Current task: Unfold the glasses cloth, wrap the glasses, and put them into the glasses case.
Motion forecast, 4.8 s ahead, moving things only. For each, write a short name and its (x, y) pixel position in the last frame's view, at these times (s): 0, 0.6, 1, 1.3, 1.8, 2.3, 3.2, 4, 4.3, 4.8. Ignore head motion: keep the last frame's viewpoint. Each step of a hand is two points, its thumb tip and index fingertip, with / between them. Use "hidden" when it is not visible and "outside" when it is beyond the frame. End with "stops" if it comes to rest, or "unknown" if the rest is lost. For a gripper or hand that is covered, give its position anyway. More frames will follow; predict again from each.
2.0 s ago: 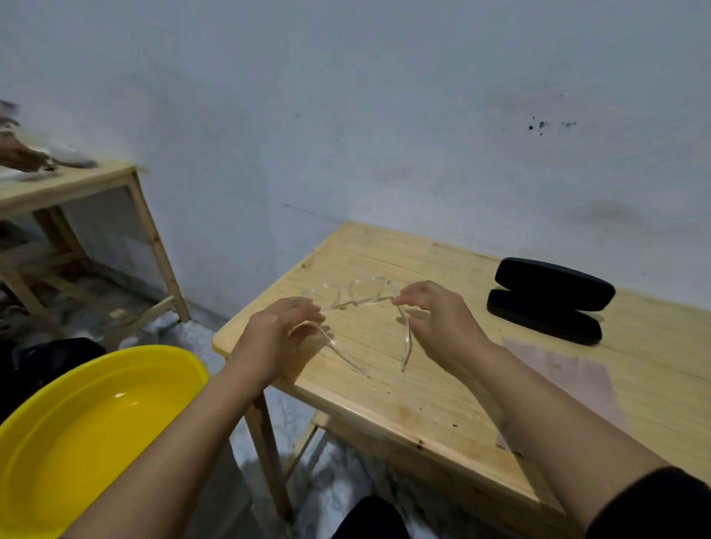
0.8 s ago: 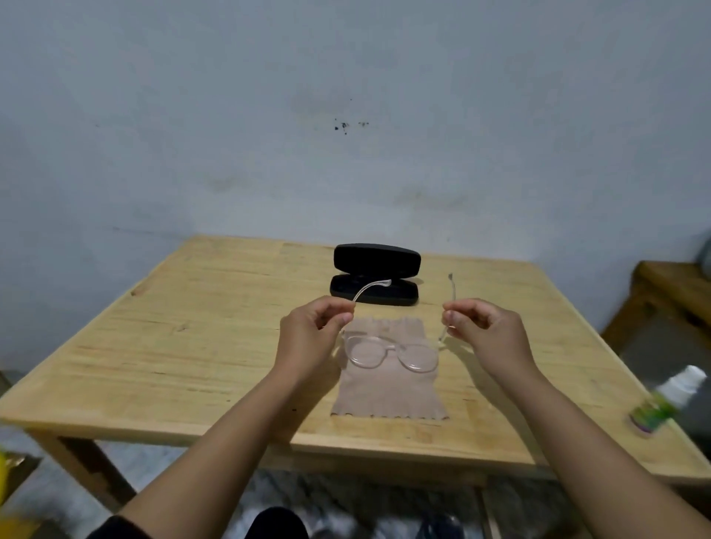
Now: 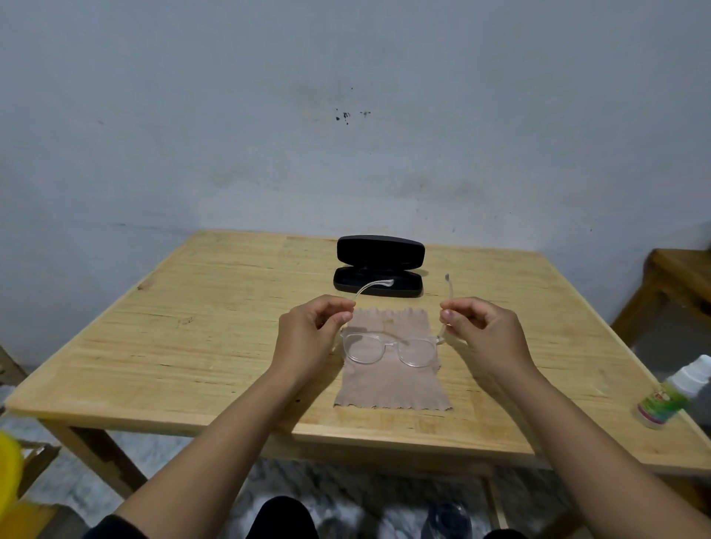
pinkish-beige glasses cloth: (391, 360) (391, 360) (391, 360) (390, 358) (392, 341) (390, 337) (393, 340) (395, 354) stops
left hand: (348, 312)/(355, 303) (355, 417)/(358, 384) (347, 376)/(351, 372) (345, 376)/(347, 373) (353, 325)/(356, 327) (355, 322)/(355, 313) (356, 308)/(359, 311) (339, 281)/(367, 324) (340, 318)/(350, 316) (350, 323)/(359, 321)
right hand: (444, 312)/(440, 303) (434, 415)/(428, 383) (432, 389)/(431, 378) (434, 391)/(429, 391) (440, 333)/(438, 332) (430, 338)/(425, 326) (431, 314)/(429, 316) (462, 283)/(429, 341) (452, 330)/(443, 323) (427, 340)/(423, 330)

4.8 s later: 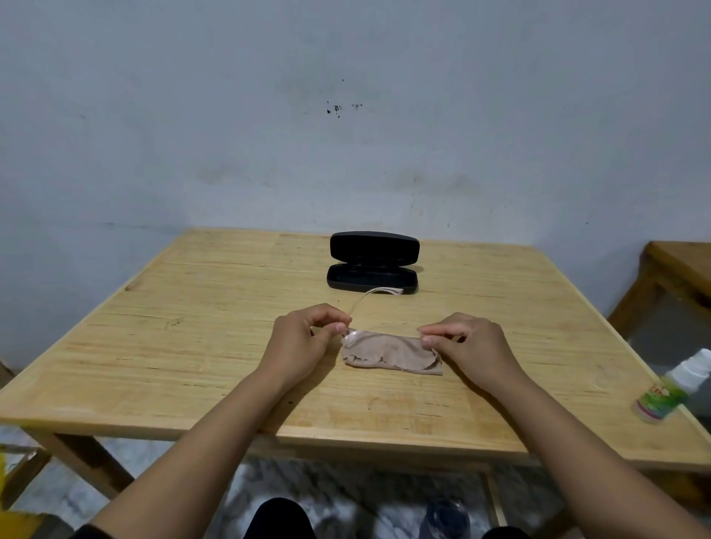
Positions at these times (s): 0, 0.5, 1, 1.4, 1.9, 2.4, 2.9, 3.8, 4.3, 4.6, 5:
clear-framed glasses: (392, 345) (393, 345) (388, 331) (376, 263) (371, 270) (374, 268) (373, 269) hidden hidden hidden hidden
pinkish-beige glasses cloth: (391, 353) (393, 356) (390, 342) (376, 273) (372, 277) (373, 276) (374, 277) hidden hidden hidden hidden
black glasses case: (373, 262) (373, 262) (373, 262) (373, 262) (373, 262) (373, 262) (373, 263) (372, 273) (370, 249) (371, 234) (370, 235)
left hand: (343, 322)/(352, 319) (348, 330)/(362, 319) (343, 318)/(349, 313) (337, 255)/(341, 249) (335, 261)/(339, 257) (339, 258)/(331, 250) (347, 287)/(329, 261) (342, 289)/(331, 258) (340, 259)/(327, 235) (345, 240)/(331, 221) (346, 242)/(334, 223)
right hand: (423, 338)/(419, 328) (435, 325)/(425, 321) (424, 326)/(420, 315) (411, 258)/(407, 252) (402, 266)/(400, 259) (414, 253)/(413, 251) (409, 237)/(406, 246) (406, 276)/(405, 260) (399, 260)/(408, 237) (398, 239)/(406, 221) (396, 243)/(403, 224)

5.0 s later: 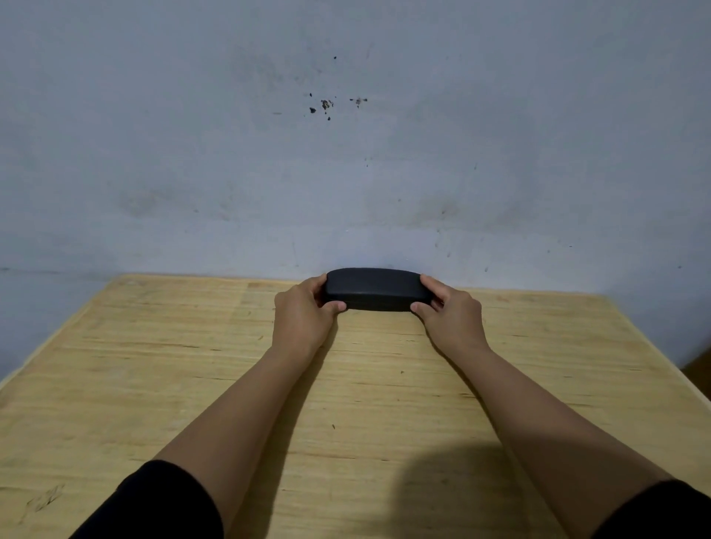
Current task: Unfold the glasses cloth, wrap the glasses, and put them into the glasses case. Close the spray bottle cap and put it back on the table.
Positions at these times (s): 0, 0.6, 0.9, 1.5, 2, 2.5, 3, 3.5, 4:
black glasses case: (377, 289) (392, 306) stops
left hand: (342, 300)/(324, 269) (360, 294)/(338, 283) (434, 298)/(398, 272) outside outside outside outside outside outside
right hand: (415, 302)/(424, 270) (441, 318)/(455, 294) (542, 344)/(561, 303) outside outside outside outside outside outside

